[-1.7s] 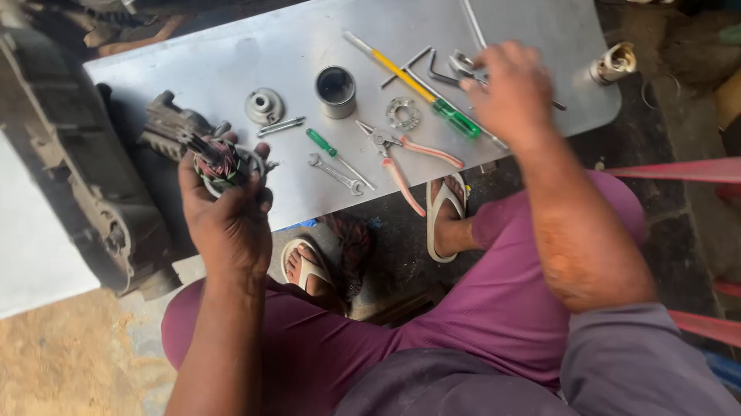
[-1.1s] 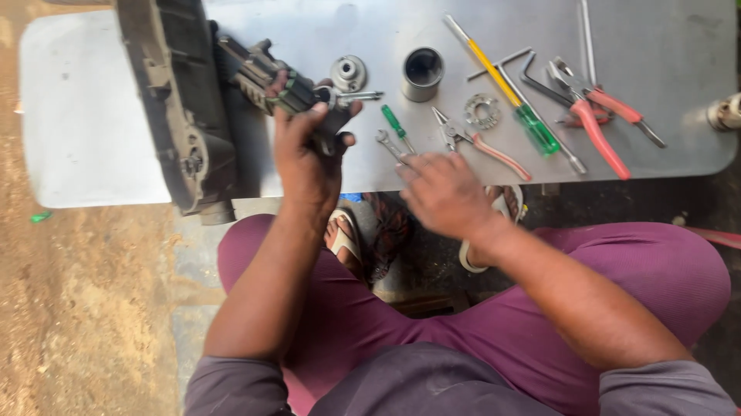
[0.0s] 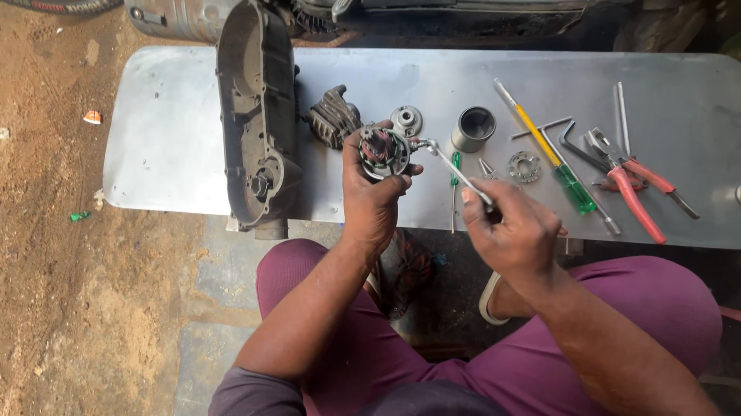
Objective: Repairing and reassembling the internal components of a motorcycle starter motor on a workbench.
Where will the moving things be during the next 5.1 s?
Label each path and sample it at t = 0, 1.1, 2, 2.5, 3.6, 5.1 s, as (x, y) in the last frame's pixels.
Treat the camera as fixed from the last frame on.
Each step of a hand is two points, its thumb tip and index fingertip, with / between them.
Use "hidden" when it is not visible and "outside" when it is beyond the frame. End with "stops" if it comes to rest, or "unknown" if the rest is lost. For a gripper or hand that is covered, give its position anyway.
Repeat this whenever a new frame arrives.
round metal motor end cap: (387, 158) (436, 196) (399, 157) (391, 153) (405, 174) (388, 158)
green armature with splined shaft: (379, 147) (448, 198) (380, 144) (386, 157) (393, 174) (389, 160)
small silver open-ended spanner: (456, 172) (483, 182) (441, 167) (431, 172) (444, 167) (419, 184)
left hand: (405, 181)/(380, 124) (446, 226)/(449, 181) (415, 187)/(404, 132) (414, 180)/(383, 135) (416, 206)/(397, 151) (408, 187)/(383, 140)
right hand: (470, 187)/(479, 176) (481, 151)/(484, 136) (439, 186)/(436, 154) (428, 203)/(437, 158) (453, 144)/(440, 153) (419, 202)/(406, 213)

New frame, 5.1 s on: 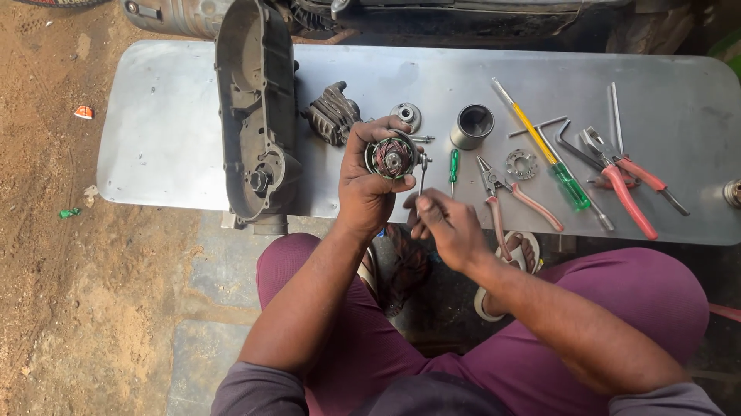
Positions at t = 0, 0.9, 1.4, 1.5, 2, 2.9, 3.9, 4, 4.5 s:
round metal motor end cap: (391, 156) (421, 171) (390, 155) (398, 160) (402, 180) (404, 181) (407, 172) (398, 171) (395, 171)
green armature with splined shaft: (393, 158) (444, 190) (385, 141) (393, 145) (374, 165) (385, 166) (389, 156) (378, 157) (381, 157)
small silver open-ended spanner: (421, 183) (464, 238) (478, 170) (475, 167) (449, 193) (436, 193) (437, 178) (429, 177) (430, 203)
left hand: (411, 185)/(387, 138) (446, 187)/(440, 166) (398, 177)/(384, 125) (395, 176)/(393, 128) (345, 144)/(395, 155) (349, 150)/(404, 145) (351, 154)/(398, 153) (339, 147)/(387, 146) (352, 149)/(397, 144)
right hand: (422, 200)/(408, 212) (444, 206)/(438, 207) (474, 177)/(469, 156) (470, 177)/(463, 144) (445, 202)/(446, 181) (432, 199)/(434, 182) (432, 185)/(428, 186) (425, 186)/(420, 184) (441, 184)/(439, 164)

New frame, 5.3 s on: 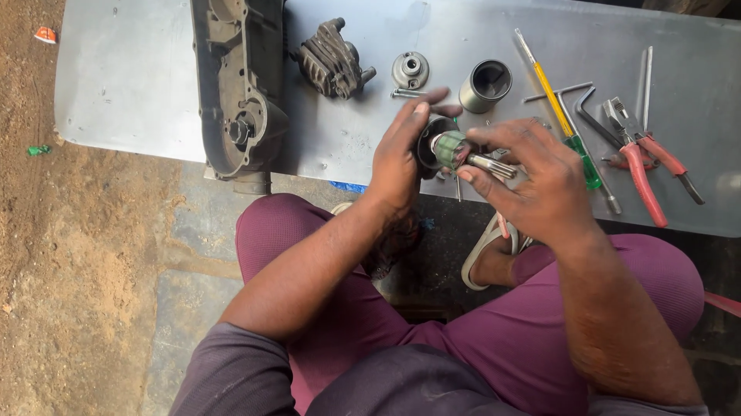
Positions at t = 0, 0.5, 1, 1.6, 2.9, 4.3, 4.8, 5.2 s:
round metal motor end cap: (433, 143) (425, 151) (424, 150) (425, 150) (423, 151) (435, 156) (438, 158) (441, 157)
green armature with splined shaft: (455, 150) (456, 145) (454, 146) (454, 147) (454, 149) (455, 163) (459, 162) (467, 168)
left hand: (417, 105)/(446, 92) (415, 114)/(446, 114) (414, 115)/(442, 114) (415, 116)/(443, 115) (412, 119)/(439, 118) (425, 123)/(456, 126) stops
right hand: (461, 174)/(476, 134) (505, 149)/(515, 136) (500, 165)/(511, 144) (507, 150)/(542, 163) (503, 153)/(513, 139) (462, 198)/(475, 149) (454, 196)/(471, 141) (462, 189)/(475, 145)

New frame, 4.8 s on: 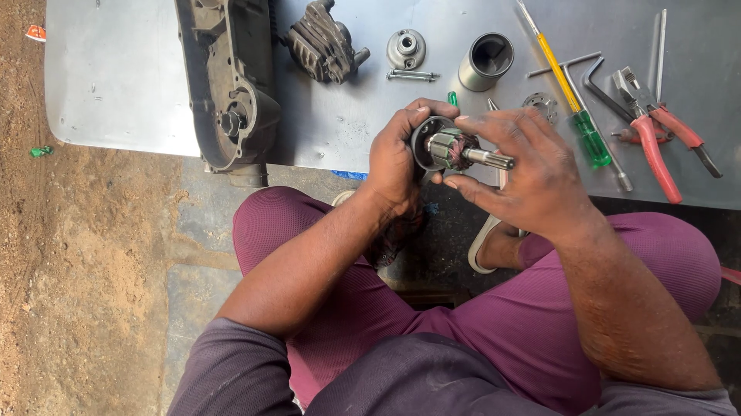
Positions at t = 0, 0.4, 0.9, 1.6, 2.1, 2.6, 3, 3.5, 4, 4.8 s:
round metal motor end cap: (432, 143) (435, 143) (434, 142) (432, 147) (426, 142) (429, 147) (432, 148) (432, 147) (367, 98) (331, 93)
green armature with splined shaft: (453, 148) (461, 154) (470, 152) (457, 157) (467, 155) (451, 157) (452, 154) (448, 145) (368, 77) (447, 100)
left hand: (420, 109)/(452, 110) (422, 110)/(455, 112) (418, 105)/(453, 107) (422, 114)/(452, 112) (412, 110)/(447, 107) (421, 114)/(452, 117) (423, 109)/(454, 117) (422, 106)/(446, 113) (334, 55)/(378, 52) (307, 59)/(332, 52)
right hand: (448, 184)/(464, 125) (457, 176)/(468, 129) (462, 178)/(480, 125) (452, 180)/(463, 133) (460, 181)/(477, 127) (448, 179)/(459, 132) (452, 178)/(460, 131) (446, 184)/(467, 111) (512, 107)/(526, 69) (449, 125)/(441, 117)

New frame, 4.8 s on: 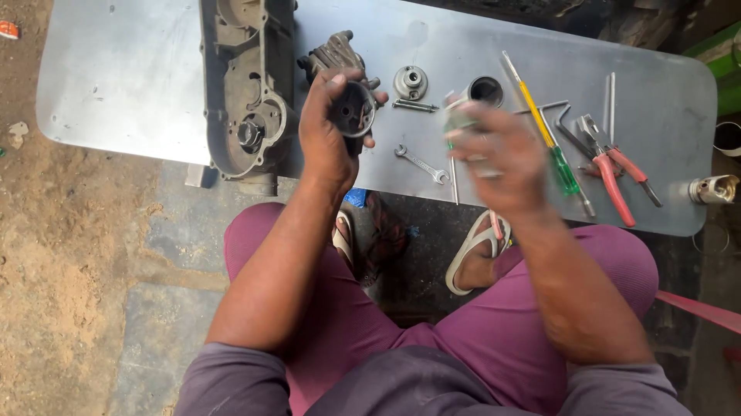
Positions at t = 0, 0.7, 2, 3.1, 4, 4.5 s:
round metal motor end cap: (351, 111) (396, 147) (450, 169) (436, 172) (451, 197) (452, 186)
green armature with splined shaft: (462, 125) (422, 128) stops
perforated metal brush holder plate: (524, 138) (524, 138) (462, 174) (512, 145) (457, 190) (456, 181)
left hand: (332, 78)/(354, 73) (388, 115)/(404, 117) (433, 133)/(463, 139) (410, 128)/(454, 140) (428, 129)/(473, 165) (424, 124)/(470, 159)
right hand: (458, 147)/(456, 139) (529, 136)/(527, 118) (436, 196)/(470, 152) (506, 166)/(537, 127) (464, 217)/(452, 181) (461, 204)/(462, 174)

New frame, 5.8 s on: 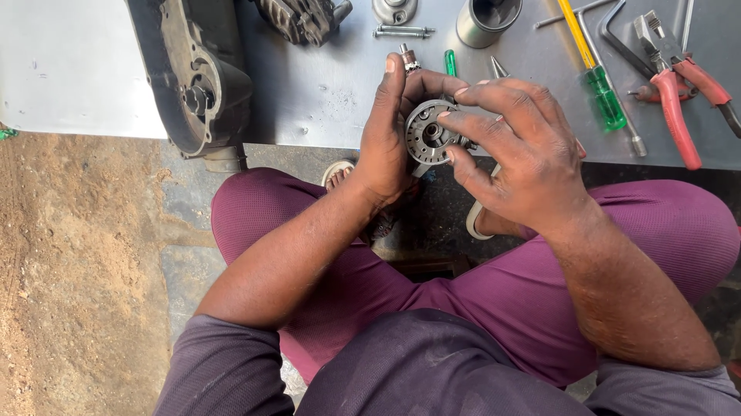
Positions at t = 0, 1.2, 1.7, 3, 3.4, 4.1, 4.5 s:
round metal motor end cap: (434, 135) (387, 90) (392, 95) (430, 126) (446, 132) (441, 132) (439, 141)
perforated metal brush holder plate: (434, 132) (387, 86) (392, 91) (430, 124) (446, 129) (442, 129) (442, 139)
cylindrical steel motor housing: (487, 18) (480, 14) (511, 69) (578, 116) (511, 136) (497, 133) (490, 136)
left hand: (387, 62)/(461, 93) (327, 35)/(404, 44) (334, 36)/(413, 48) (395, 65)/(456, 86) (418, 72)/(480, 92) (430, 87)/(472, 90) (441, 87)/(482, 100)
right hand: (450, 148)/(447, 120) (445, 44)/outside (480, 100)/(545, 29) (569, 161)/(647, 42) (506, 164)/(556, 109) (496, 164)/(541, 91) (480, 170)/(544, 75)

